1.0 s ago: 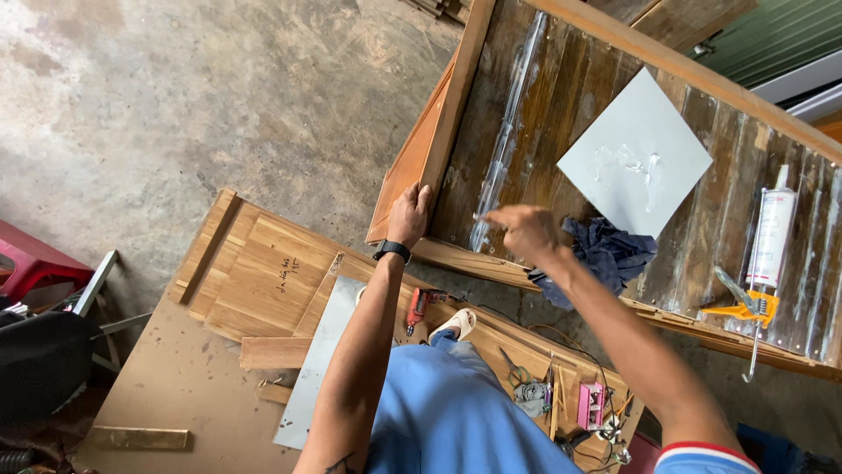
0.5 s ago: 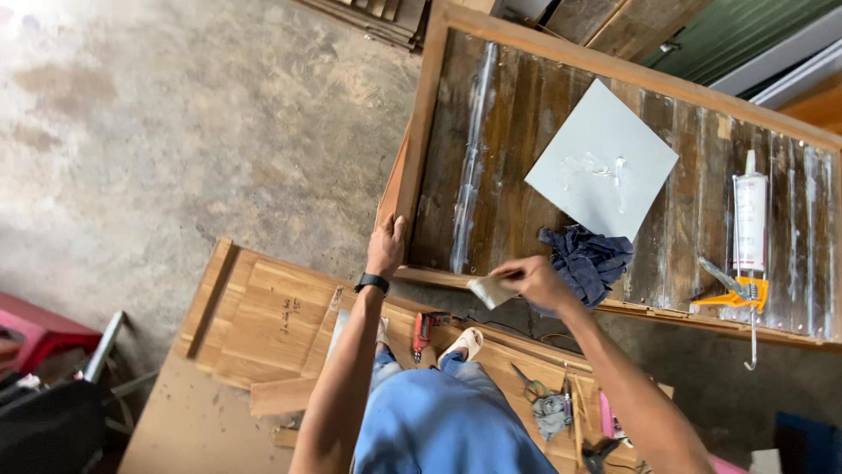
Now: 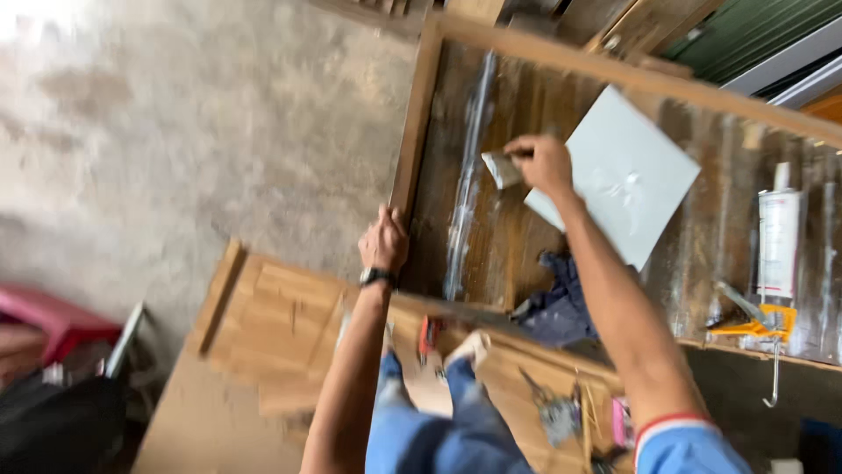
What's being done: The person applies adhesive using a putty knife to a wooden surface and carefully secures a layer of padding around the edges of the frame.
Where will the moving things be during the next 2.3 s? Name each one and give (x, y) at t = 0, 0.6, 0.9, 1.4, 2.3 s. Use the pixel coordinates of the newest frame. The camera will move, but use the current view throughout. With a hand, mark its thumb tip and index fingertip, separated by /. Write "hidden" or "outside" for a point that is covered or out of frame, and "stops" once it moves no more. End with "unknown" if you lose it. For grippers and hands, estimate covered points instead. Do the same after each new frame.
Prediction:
putty knife: (504, 167) (481, 185) (475, 199) (453, 284) (632, 377)
dark blue rag: (559, 305) (559, 305) (559, 305) (559, 305) (570, 246)
left hand: (396, 207)/(393, 217) (399, 199)/(395, 210) (398, 199)/(396, 207) (400, 196)/(394, 199) (560, 243)/(570, 219)
right hand: (511, 162)/(504, 154) (488, 182)/(476, 182) (484, 200)/(472, 198) (470, 277)/(451, 270) (624, 401)/(634, 383)

